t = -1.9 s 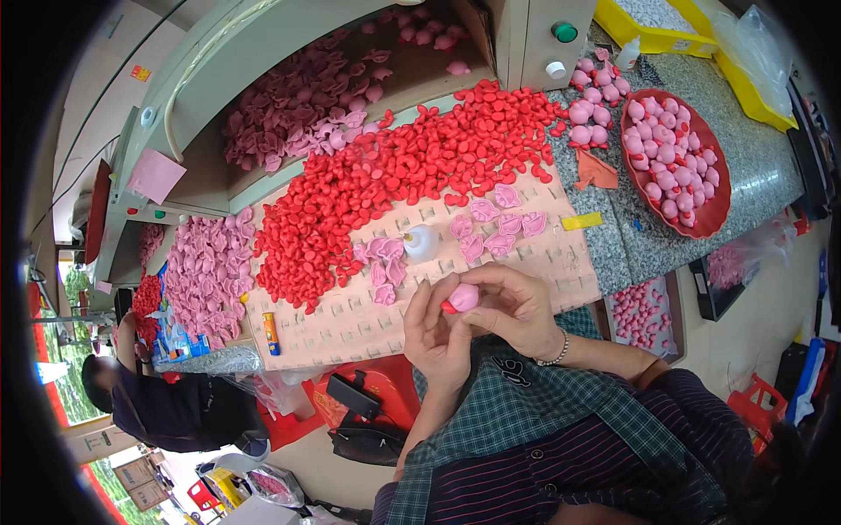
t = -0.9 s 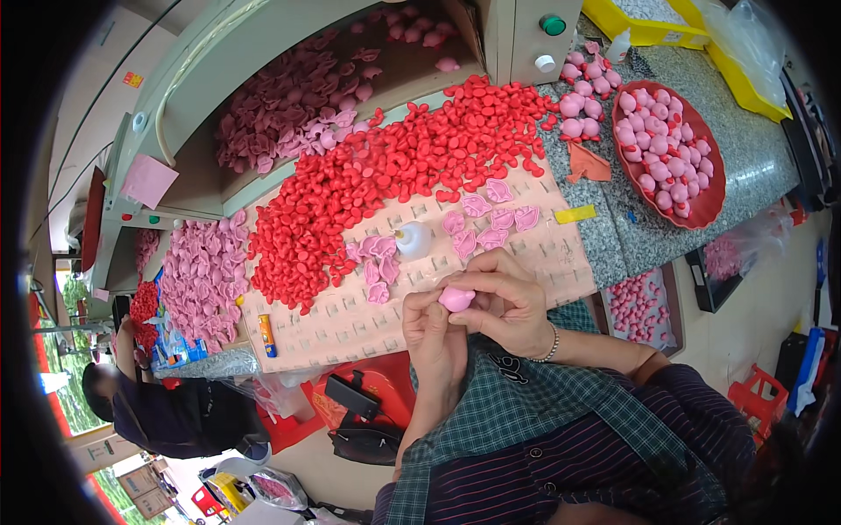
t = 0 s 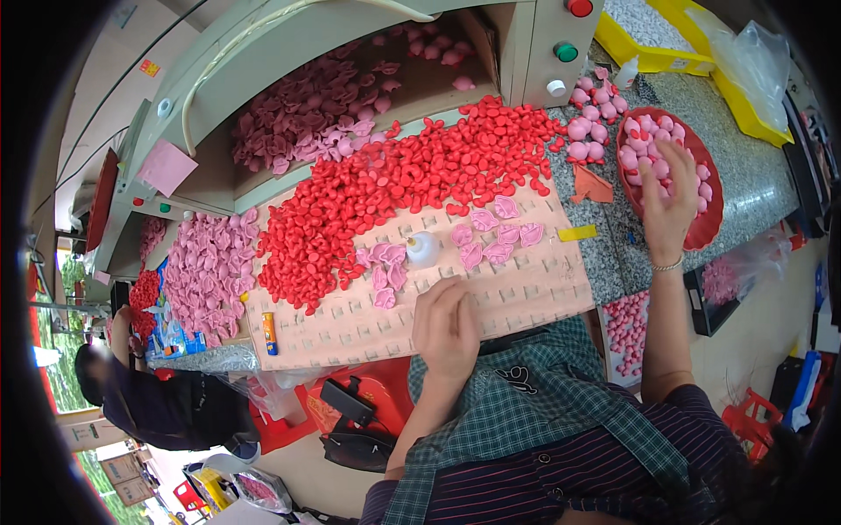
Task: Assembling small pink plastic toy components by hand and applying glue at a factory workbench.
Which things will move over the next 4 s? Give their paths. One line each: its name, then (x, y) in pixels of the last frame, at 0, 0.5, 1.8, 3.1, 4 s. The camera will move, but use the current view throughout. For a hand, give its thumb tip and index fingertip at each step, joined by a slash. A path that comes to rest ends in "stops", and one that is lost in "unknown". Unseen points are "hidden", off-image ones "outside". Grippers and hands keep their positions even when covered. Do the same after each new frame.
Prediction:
pink plastic half shell: (470, 255) (487, 262) (471, 301) (485, 295) (485, 289)
red plastic feet piece: hidden hidden (456, 308) (472, 306) (472, 298)
left hand: (465, 296)/(459, 283) (487, 282)/(482, 272) (457, 317)/(449, 295) (475, 314)/(461, 290) (477, 315)/(466, 296)
right hand: (649, 164)/(660, 141) (511, 282)/(505, 258) (478, 312)/(464, 290) (487, 309)/(473, 297) (486, 303)/(478, 289)

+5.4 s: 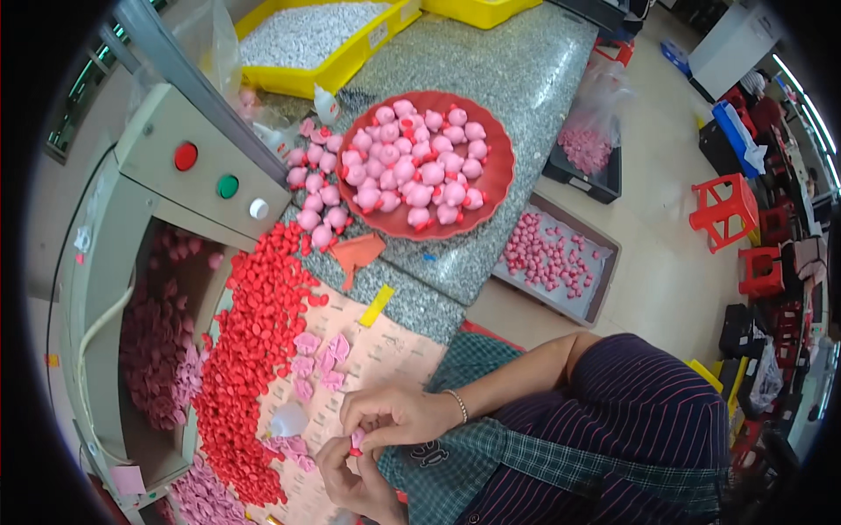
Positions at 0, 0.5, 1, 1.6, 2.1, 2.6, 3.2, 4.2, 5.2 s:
pink plastic half shell: (357, 437) (351, 438) (349, 458) (348, 445) (347, 435) (341, 414) (338, 397) stops
red plastic feet piece: (356, 451) (351, 452) (351, 474) (359, 459) (365, 447) (353, 423) (350, 408) stops
translucent glue bottle with yellow tip: (288, 420) (288, 420) (288, 420) (288, 420) (288, 420) (288, 420) (285, 420) (323, 463) (309, 478)
left hand: (364, 448)/(349, 443) (363, 444)/(347, 442) (357, 468)/(330, 465) (360, 462)/(345, 462) (357, 446)/(348, 449) (356, 432)/(337, 436) (299, 411)/(268, 418) (322, 467)/(317, 452) (306, 479)/(297, 461)
right hand: (365, 449)/(359, 438) (358, 442)/(346, 433) (356, 468)/(344, 460) (358, 456)/(339, 445) (359, 437)/(337, 426) (351, 410)/(329, 404) (351, 385)/(321, 385) (347, 389)/(318, 390) (344, 389)/(315, 392)

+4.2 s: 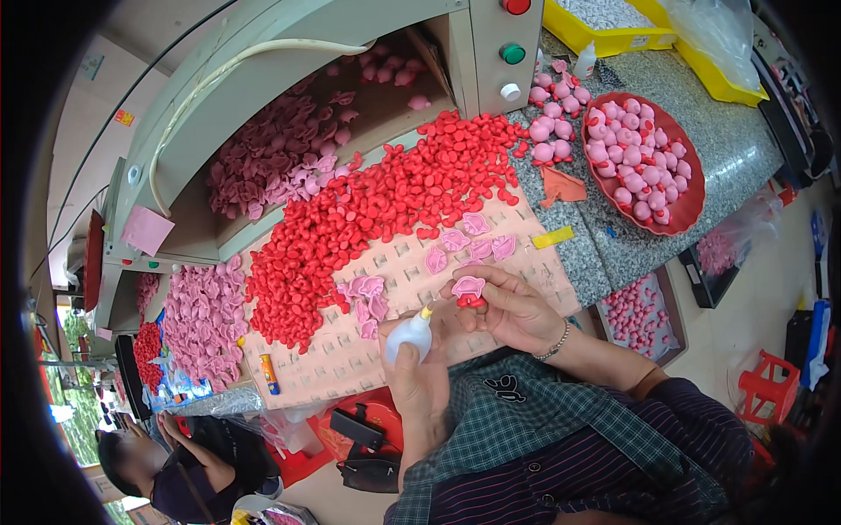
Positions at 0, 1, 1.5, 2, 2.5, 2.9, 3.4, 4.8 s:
pink plastic half shell: (468, 286) (467, 287) (465, 291) (463, 293) (461, 296) stops
left hand: (408, 343)/(403, 327) (395, 344)/(387, 322) (403, 332)/(390, 325) (403, 332)/(390, 325) (403, 330)/(391, 324) (401, 330)/(388, 324) (403, 330)/(388, 328) (409, 336)/(385, 338)

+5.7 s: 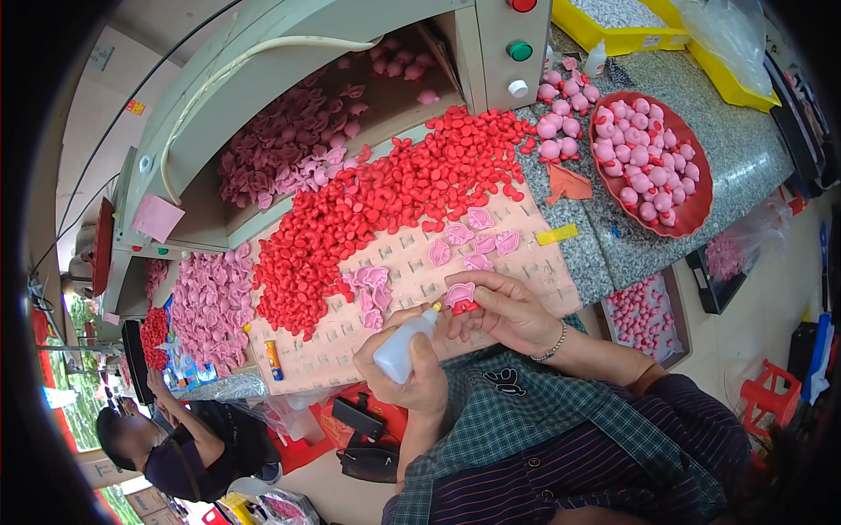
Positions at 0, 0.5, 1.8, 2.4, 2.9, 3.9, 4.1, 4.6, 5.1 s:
right hand: (481, 290)/(449, 281) (480, 289)/(450, 278) (486, 278)/(457, 262) stops

